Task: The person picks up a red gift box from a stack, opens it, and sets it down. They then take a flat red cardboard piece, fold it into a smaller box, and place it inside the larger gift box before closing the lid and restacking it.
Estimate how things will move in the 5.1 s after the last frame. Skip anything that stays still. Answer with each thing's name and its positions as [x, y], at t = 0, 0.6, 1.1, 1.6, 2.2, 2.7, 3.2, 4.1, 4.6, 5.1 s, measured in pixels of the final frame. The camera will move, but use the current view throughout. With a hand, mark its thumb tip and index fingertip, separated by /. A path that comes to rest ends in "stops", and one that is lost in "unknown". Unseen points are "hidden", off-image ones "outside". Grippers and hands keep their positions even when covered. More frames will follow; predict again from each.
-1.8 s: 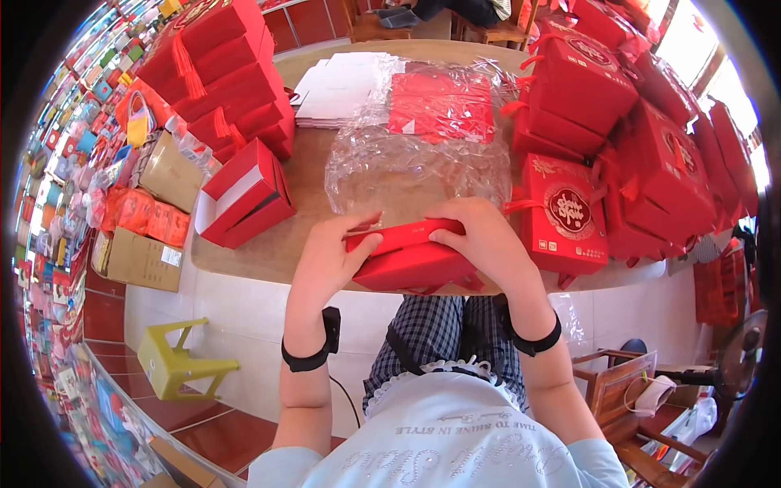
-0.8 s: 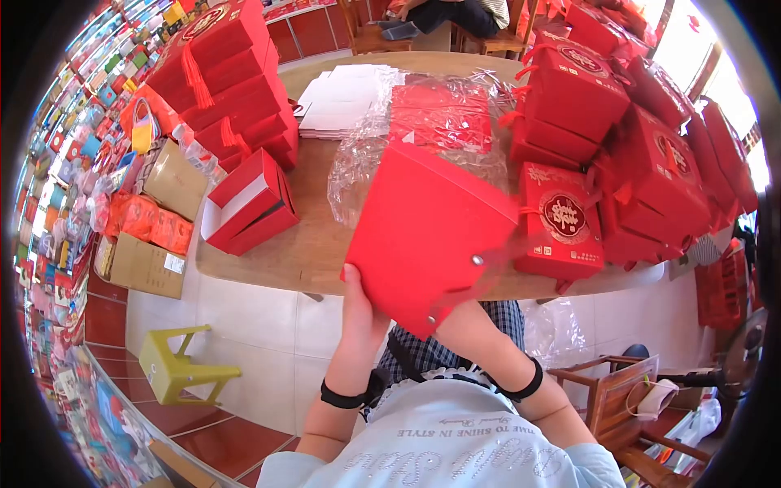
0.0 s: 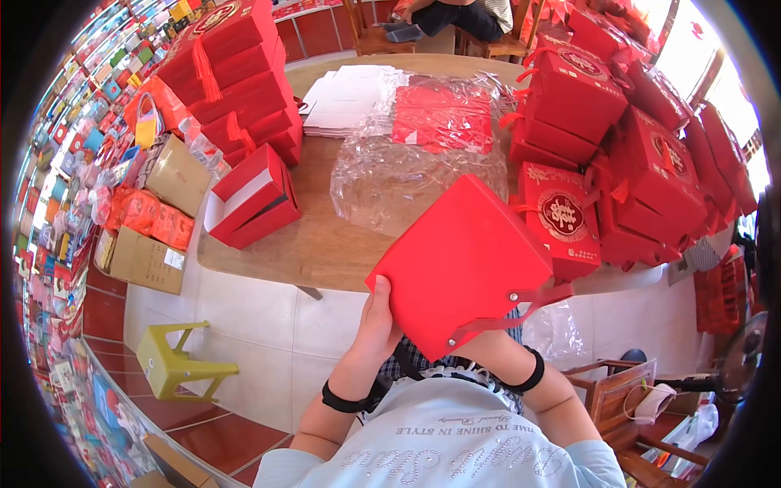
red gift box sleeve with handles: [461, 266] [451, 262] [478, 287] [506, 293] [515, 293] [423, 277] [208, 293] [251, 281] [312, 289] [324, 287]
red tray with white interior: [249, 192] [249, 192] [249, 192] [249, 192] [249, 192] [249, 192] [249, 192] [398, 242] [408, 245] [419, 251]
left hand: [373, 271]/[403, 265] [407, 326]/[352, 262] [435, 330]/[406, 277] [453, 341]/[463, 292] [464, 379]/[479, 300] [370, 271]/[363, 247] [194, 328]/[203, 304] [251, 318]/[230, 298] [294, 315]/[265, 315] [314, 313]/[287, 316]
right hand: [423, 324]/[413, 299] [441, 290]/[441, 263] [466, 292]/[463, 259] [469, 313]/[475, 275] [468, 321]/[474, 283] [447, 297]/[440, 260] [309, 248]/[293, 215] [403, 296]/[410, 285] [452, 243]/[455, 231] [476, 255]/[481, 248]

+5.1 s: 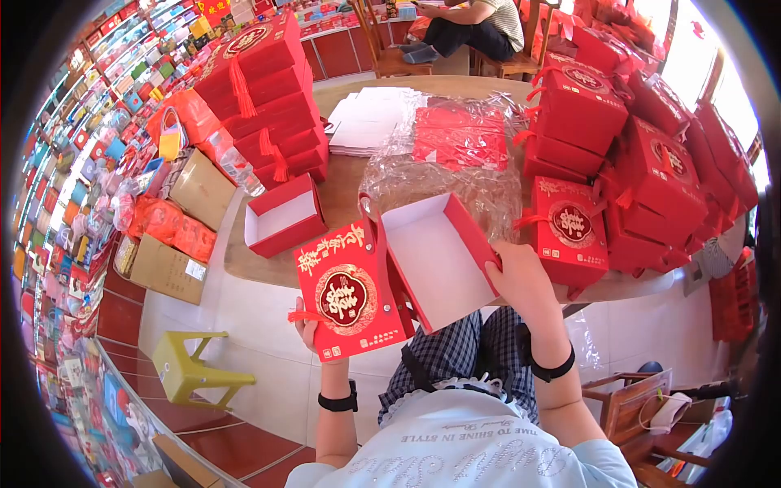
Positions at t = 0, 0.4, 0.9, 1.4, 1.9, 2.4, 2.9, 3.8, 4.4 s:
red gift box sleeve with handles: [350, 293] [370, 288] [396, 282] [567, 211] [577, 214] stops
red gift box sleeve with handles: hidden hidden hidden hidden hidden hidden [460, 132] [455, 150] [425, 287]
left hand: [341, 316]/[315, 317] [347, 324]/[341, 320] [390, 310]/[360, 302] [544, 279]/[522, 191] [554, 260]/[541, 195] [457, 253]/[469, 235] [435, 166]/[415, 147] [412, 159]/[417, 166] [421, 350]/[420, 332]
right hand: [492, 261]/[497, 254] [489, 265]/[494, 263] [456, 295]/[446, 278] [592, 262]/[613, 222] [604, 264]/[624, 231] [498, 292]/[499, 257] [458, 163]/[480, 153] [481, 167]/[510, 168] [465, 288]/[485, 251]

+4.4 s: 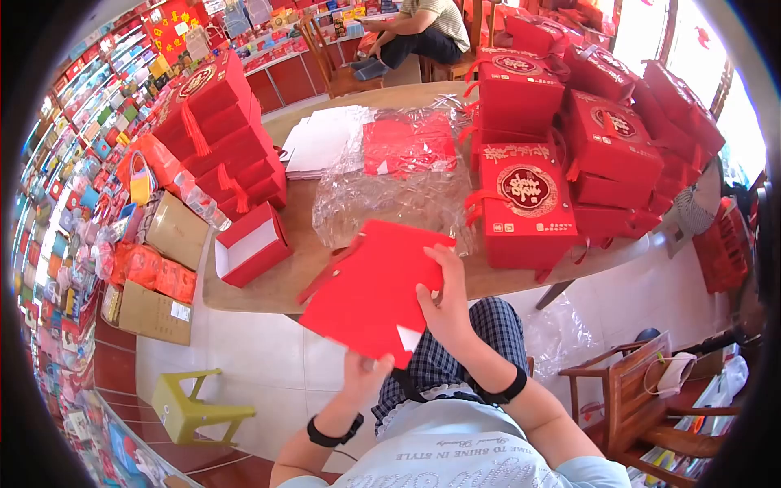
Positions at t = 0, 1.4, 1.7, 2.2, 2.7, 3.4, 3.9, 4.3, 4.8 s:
red gift box sleeve with handles: [376, 290] [361, 268] [384, 258] [403, 309] [398, 332] [375, 297] [378, 278] [365, 266] [374, 251]
left hand: [388, 352]/[385, 336] [430, 326]/[435, 329] [412, 360]/[432, 348] [351, 311]/[364, 321] [373, 329]/[396, 313] [343, 309]/[340, 287] [331, 308]/[328, 293] [332, 312]/[324, 290] [341, 284]/[320, 261]
right hand: [418, 287]/[432, 248] [423, 264]/[432, 257] [423, 264]/[433, 260] [436, 297]/[433, 296] [420, 336]/[421, 335] [419, 274]/[422, 230] [426, 272]/[418, 266] [426, 283]/[414, 272] [416, 253]/[427, 209]

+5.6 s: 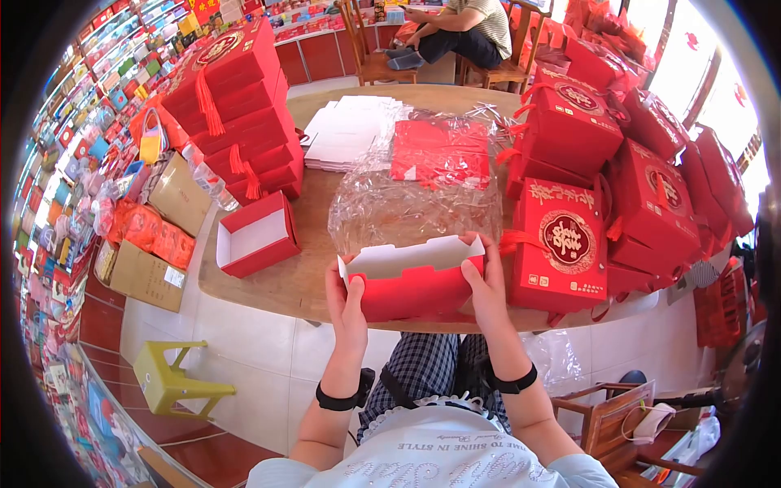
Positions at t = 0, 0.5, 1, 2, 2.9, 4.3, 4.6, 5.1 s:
left hand: [357, 277]/[351, 256] [361, 287]/[352, 268] [359, 280]/[357, 265] [362, 269]/[359, 252] [366, 272]/[369, 262] [371, 273]/[368, 257] [379, 281]/[373, 256] [400, 305]/[375, 257]
right hand: [462, 263]/[471, 235] [458, 270]/[465, 248] [465, 264]/[462, 254] [427, 248]/[428, 245] [417, 273]/[420, 248] [436, 263]/[438, 249] [444, 259]/[435, 241] [458, 248]/[446, 231]

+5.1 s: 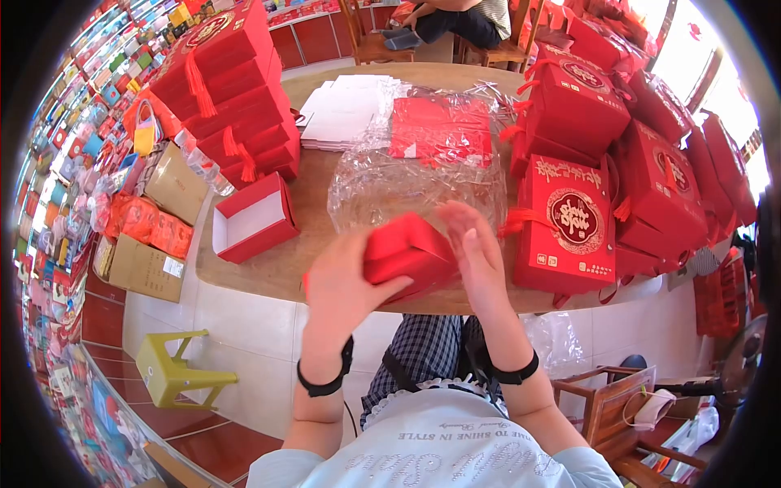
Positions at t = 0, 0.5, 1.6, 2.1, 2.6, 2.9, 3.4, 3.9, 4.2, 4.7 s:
red gift box sleeve with handles: [400, 259] [387, 288] [431, 305] [448, 318] [453, 334] [452, 334] [451, 328] [386, 292] [359, 289] [241, 313]
left hand: [403, 286]/[376, 237] [325, 269]/[346, 258] [364, 296]/[381, 267] [392, 313]/[392, 260] [426, 285]/[425, 240] [421, 270]/[418, 232] [441, 325]/[404, 243] [335, 287]/[327, 244] [310, 311]/[310, 275] [229, 338]/[209, 323]
right hand: [463, 226]/[451, 208] [425, 310]/[405, 285] unknown

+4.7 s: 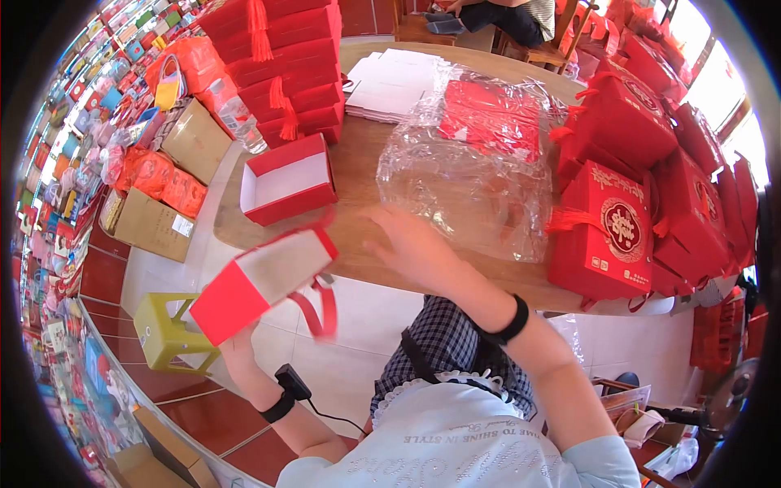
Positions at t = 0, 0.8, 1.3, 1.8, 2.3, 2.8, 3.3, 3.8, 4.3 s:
red gift box sleeve with handles: [265, 281] hidden hidden hidden [328, 281] [343, 272] [364, 274] [418, 272] [427, 276]
red tray with white interior: [288, 179] [363, 172] [451, 244] [451, 239] [459, 239] [448, 250] [451, 241] hidden hidden
right hand: [372, 245]/[363, 214] [391, 241]/[400, 232] [454, 302]/[463, 290] [500, 246]/[502, 242] [516, 245]/[516, 242] [500, 253]/[498, 246] [492, 249]/[494, 251] [478, 261]/[471, 256] [515, 247]/[523, 226]

